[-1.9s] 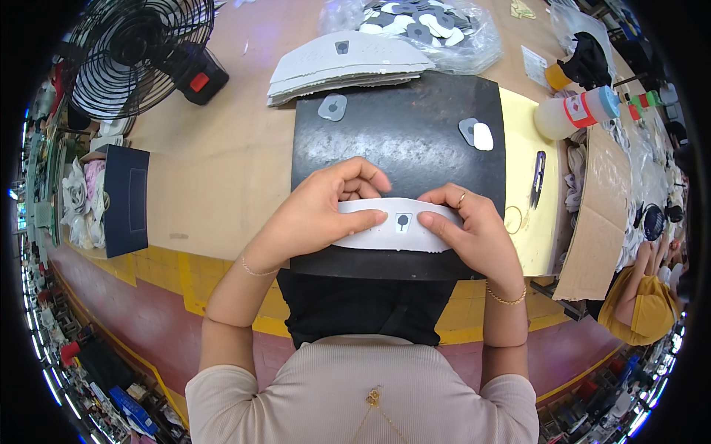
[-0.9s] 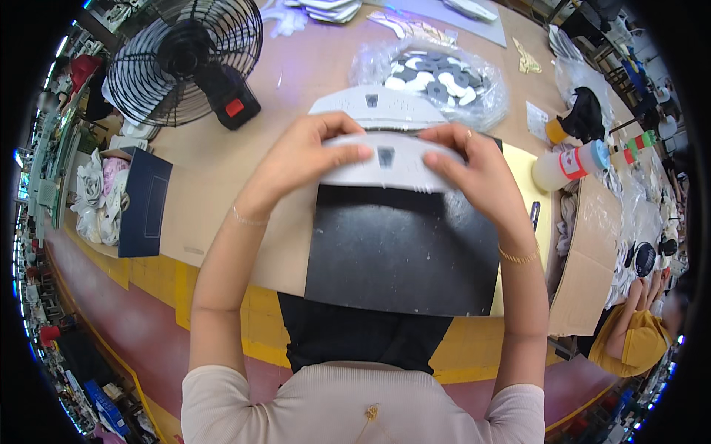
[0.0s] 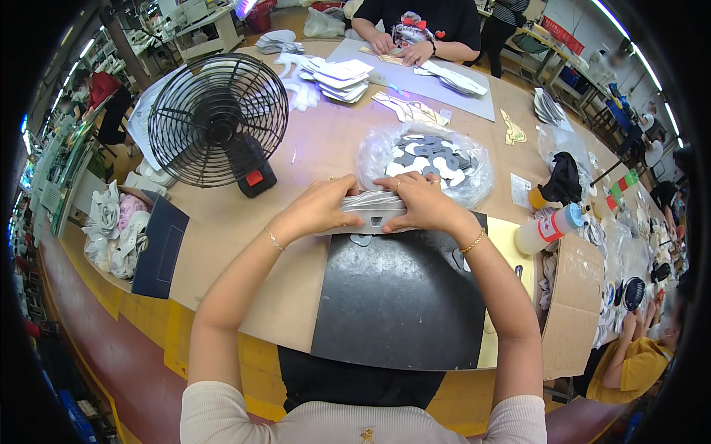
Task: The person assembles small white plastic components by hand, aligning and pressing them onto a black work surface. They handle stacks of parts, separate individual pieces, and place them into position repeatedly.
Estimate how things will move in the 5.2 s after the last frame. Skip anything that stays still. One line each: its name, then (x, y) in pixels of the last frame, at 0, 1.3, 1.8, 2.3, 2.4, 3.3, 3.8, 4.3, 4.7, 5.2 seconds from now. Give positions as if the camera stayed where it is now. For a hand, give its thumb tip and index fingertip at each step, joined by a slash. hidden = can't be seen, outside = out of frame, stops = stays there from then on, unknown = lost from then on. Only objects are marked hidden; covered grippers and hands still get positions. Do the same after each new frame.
single white curved piece with dark emblem: (375, 223) hidden hidden hidden hidden (361, 311) (423, 330) hidden hidden hidden
stack of white curved pieces: (373, 209) (378, 305) (380, 297) (374, 280) (373, 281) (369, 284) (368, 288) (373, 287) (378, 297) (375, 295)
left hand: (359, 225)/(351, 197) (357, 329)/(362, 277) (367, 325)/(365, 273) (370, 311)/(356, 269) (369, 313)/(356, 268) (361, 299)/(355, 262) (364, 302)/(355, 266) (371, 316)/(354, 269) (365, 319)/(360, 279) (362, 320)/(353, 279)
right hand: (386, 232)/(378, 187) (378, 344)/(390, 267) (381, 342)/(388, 273) (388, 324)/(382, 297) (384, 323)/(375, 298) (377, 320)/(383, 315) (437, 348)/(429, 335) (408, 321)/(402, 304) (504, 313)/(506, 306) (508, 311)/(508, 314)

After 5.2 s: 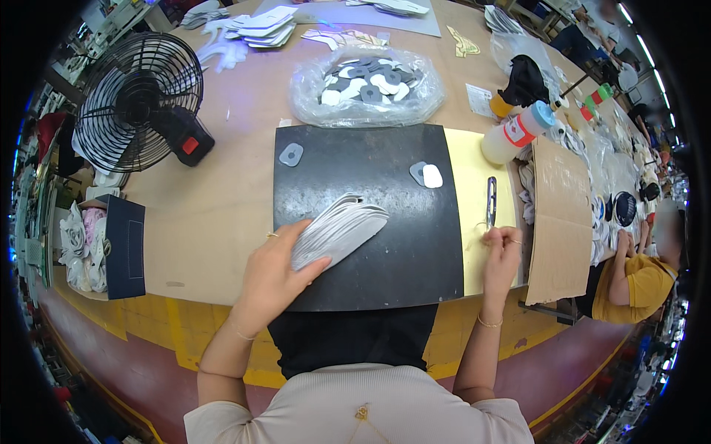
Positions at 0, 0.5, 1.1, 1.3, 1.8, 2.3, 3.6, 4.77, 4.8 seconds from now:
stack of white curved pieces: (333, 233) (342, 234) (375, 284) (371, 291) (338, 235) (386, 261) (206, 245) (152, 250) (152, 250)
yellow rubber band: (484, 233) (392, 248) (432, 269) (372, 252) (359, 259) (330, 269) (197, 236) hidden hidden
left hand: (324, 263)/(304, 220) (297, 228)/(343, 223) (372, 274)/(388, 276) (382, 282)/(379, 278) (321, 244)/(323, 205) (370, 281)/(356, 227) (192, 239)/(195, 238) (187, 382)/(195, 404) (190, 384)/(203, 420)
right hand: (490, 230)/(491, 233) (389, 250)/(398, 217) (438, 261)/(408, 180) (396, 336)/(357, 236) (472, 279)/(459, 275) (446, 243)/(471, 174) (358, 258)/(354, 245) (348, 265)/(343, 254) (345, 266)/(340, 255)

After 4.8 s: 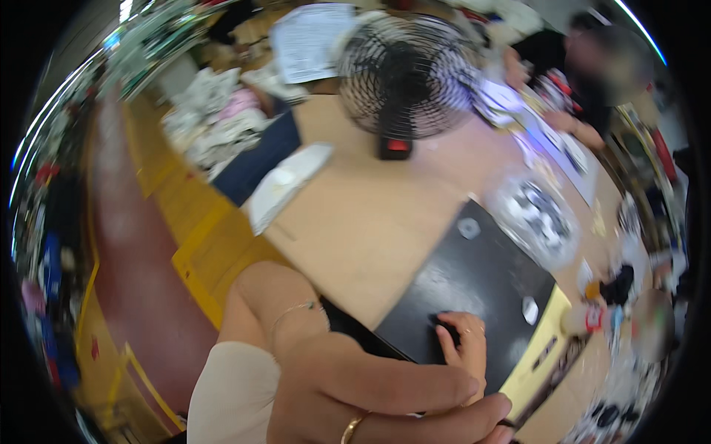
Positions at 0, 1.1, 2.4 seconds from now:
small grey patch with white back: (526, 300) (526, 300) (513, 294)
small grey patch with white back: (530, 312) (530, 312) (531, 329)
left hand: (506, 392)/(502, 419) (460, 233)/(475, 207) (493, 303)/(509, 282)
right hand: (439, 329)/(443, 319) (497, 353)/(504, 345) (527, 343)/(552, 341)

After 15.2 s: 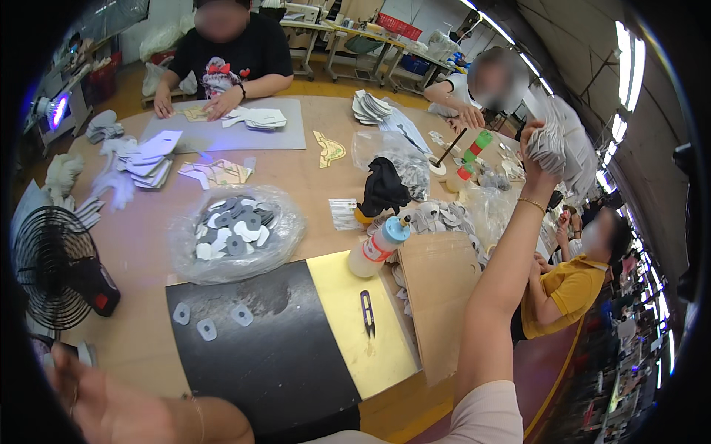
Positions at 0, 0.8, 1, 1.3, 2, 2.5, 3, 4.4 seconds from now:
banded white bundle with paper label: (545, 144) (324, 378) (306, 384) (309, 375) (318, 389) (288, 391) (287, 408) (250, 403)
banded white bundle with dark emblem: hidden hidden (334, 361) (341, 364) (362, 376) (373, 366) (381, 374) (336, 389)
right hand: (563, 141)/(552, 127) (332, 375)/(340, 324) (318, 382)/(339, 331) (350, 374)/(371, 342) (354, 382)/(379, 344) (378, 375)/(396, 344) (393, 380)/(397, 351) (341, 394)/(357, 352)

